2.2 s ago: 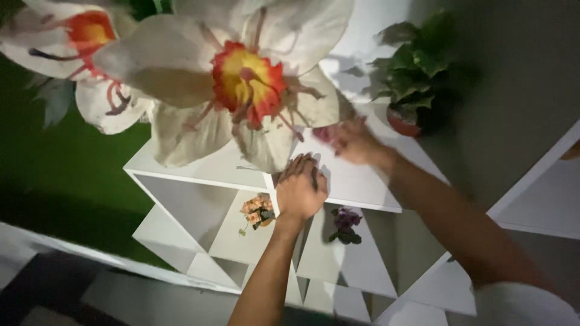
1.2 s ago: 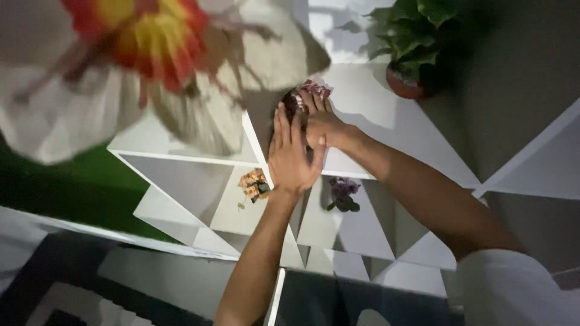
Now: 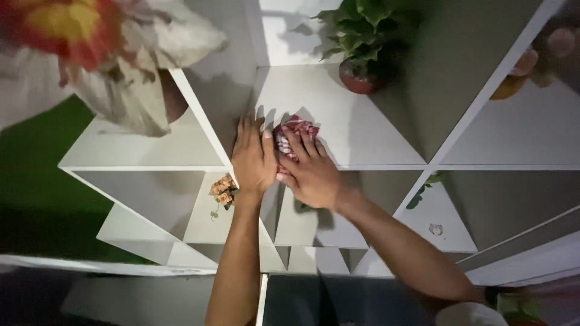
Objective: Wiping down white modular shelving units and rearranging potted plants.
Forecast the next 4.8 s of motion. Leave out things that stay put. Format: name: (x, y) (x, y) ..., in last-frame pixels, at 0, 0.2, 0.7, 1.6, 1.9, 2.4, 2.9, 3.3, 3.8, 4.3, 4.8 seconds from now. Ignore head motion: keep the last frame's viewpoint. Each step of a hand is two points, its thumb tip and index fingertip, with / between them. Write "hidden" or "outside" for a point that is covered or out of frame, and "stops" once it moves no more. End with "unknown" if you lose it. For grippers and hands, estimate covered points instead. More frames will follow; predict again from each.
red and white patterned cloth: (295, 140) (343, 116) (324, 122) (318, 91) (276, 120) (300, 145) (299, 96) (272, 99) (313, 112) (342, 140) (354, 138)
left hand: (269, 131)/(261, 119) (278, 133)/(266, 122) (350, 141)/(342, 118) (345, 108)/(334, 90) (297, 137)/(287, 113) (320, 158)/(312, 128) (329, 107)/(317, 86) (302, 106)/(286, 84) (333, 124)/(328, 110) (354, 168)/(358, 144) (373, 162)/(368, 141)
right hand: (280, 176)/(279, 156) (328, 142)/(327, 124) (362, 126)/(353, 112) (354, 141)/(343, 134) (359, 131)/(347, 132) (355, 136)/(350, 133) (363, 138)/(354, 127) (377, 130)/(364, 126) (382, 119)/(375, 119) (373, 131)/(370, 124) (380, 130)/(368, 121)

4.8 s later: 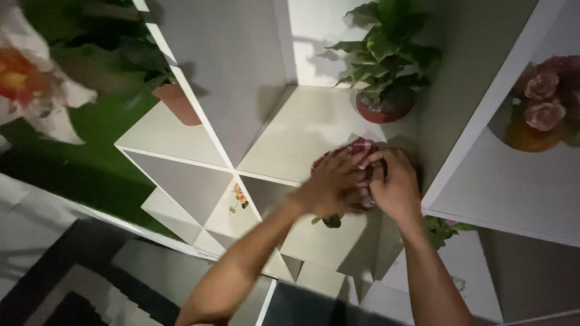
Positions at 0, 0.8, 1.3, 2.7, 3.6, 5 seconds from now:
red and white patterned cloth: (352, 169) (302, 121) (340, 160) (304, 185) (260, 174) (294, 93)
left hand: (364, 197)/(366, 175) (322, 134)/(319, 115) (356, 180)/(358, 155) (312, 204)/(306, 196) (267, 177)/(267, 176) (316, 103)/(300, 87)
right hand: (378, 167)/(370, 156) (376, 168)/(365, 157) (373, 170)/(365, 160) (373, 167)/(364, 161) (374, 169)/(358, 163) (360, 177)/(352, 168)

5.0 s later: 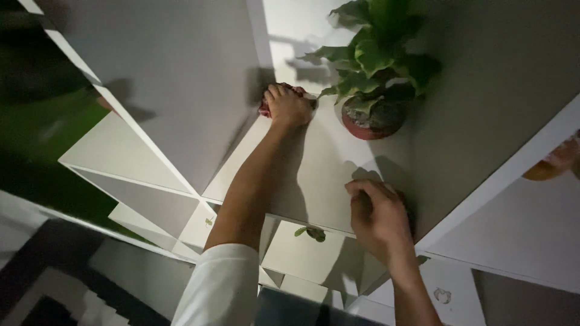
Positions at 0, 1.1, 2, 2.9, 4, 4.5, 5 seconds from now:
red and white patterned cloth: (281, 98) (277, 129) (319, 196) (273, 189) (266, 143) (302, 107) (327, 143)
left hand: (305, 109)/(288, 91) (303, 138)/(290, 118) (337, 211)/(334, 202) (287, 187)/(279, 184) (288, 148)/(279, 130) (321, 108)/(312, 94) (350, 154)/(348, 133)
right hand: (356, 200)/(347, 189) (376, 184)/(371, 167) (385, 172)/(380, 160) (400, 175)/(382, 161) (386, 180)/(371, 171) (371, 180)/(357, 178) (364, 186)/(361, 182)

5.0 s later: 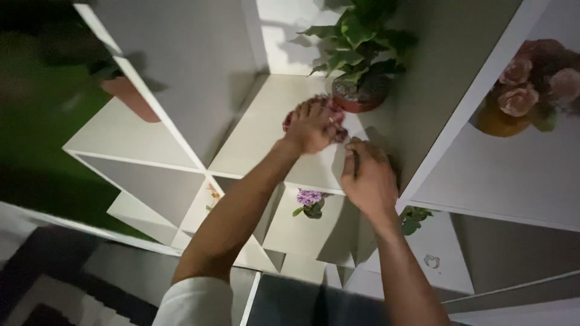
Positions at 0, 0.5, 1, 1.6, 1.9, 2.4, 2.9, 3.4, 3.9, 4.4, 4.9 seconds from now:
red and white patterned cloth: (317, 120) (251, 150) (297, 180) (295, 196) (282, 171) (195, 132) (233, 84) (237, 70) (228, 82) (217, 112) (177, 111)
left hand: (338, 128)/(336, 108) (272, 158)/(263, 153) (306, 195)/(305, 183) (296, 195)/(295, 190) (256, 177)/(264, 163) (174, 145)/(177, 133) (192, 148)/(202, 142) (202, 158)/(203, 142) (194, 147)/(194, 145) (188, 153)/(183, 142) (178, 156)/(192, 143)
right hand: (349, 152)/(347, 150) (342, 163)/(342, 154) (342, 175)/(334, 156) (334, 160)/(330, 152) (289, 187)/(292, 154) (199, 140)/(181, 122) (231, 91)/(231, 79) (232, 76)/(241, 75) (225, 98)/(227, 87) (205, 124)/(216, 102) (183, 140)/(154, 109)

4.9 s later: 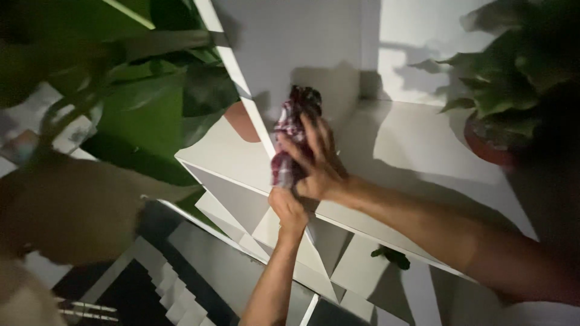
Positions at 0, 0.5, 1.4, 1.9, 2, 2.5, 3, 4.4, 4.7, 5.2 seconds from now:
red and white patterned cloth: (295, 134) (324, 92) (328, 65) (313, 99) (287, 86) (294, 91) (322, 86) (352, 43) (350, 89) (340, 113)
left hand: (284, 177)/(294, 163) (281, 181)/(298, 177) (286, 182)/(297, 173) (282, 178)/(292, 167) (280, 179)/(292, 168) (281, 177)/(290, 168) (280, 178)/(290, 167) (285, 193)/(296, 187) (285, 185)/(290, 174) (285, 185)/(291, 175)
right hand: (291, 161)/(279, 132) (314, 120)/(311, 88) (327, 77)/(320, 68) (299, 110)/(304, 101) (281, 120)/(281, 64) (288, 125)/(280, 112) (315, 110)/(307, 92) (353, 66)/(353, 25) (339, 97)/(337, 101) (330, 120)/(335, 111)

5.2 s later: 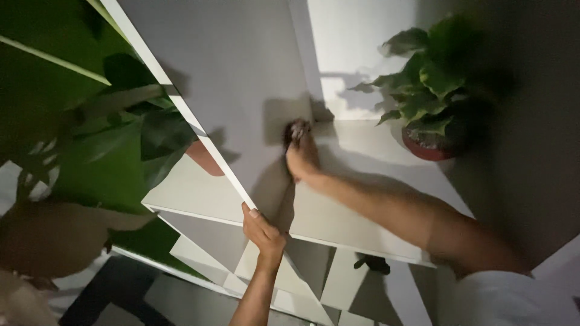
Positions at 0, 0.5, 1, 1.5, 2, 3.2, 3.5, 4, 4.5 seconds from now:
red and white patterned cloth: (297, 136) (289, 150) (276, 175) (283, 159) (287, 148) (308, 117) (300, 155) (274, 179) (262, 161)
right hand: (289, 143)/(294, 135) (284, 153)/(288, 148) (274, 171)/(283, 152) (275, 167)/(275, 172) (279, 155)/(280, 147) (306, 131)/(309, 107) (285, 168)/(299, 167) (267, 186)/(275, 178) (259, 180)/(248, 164)

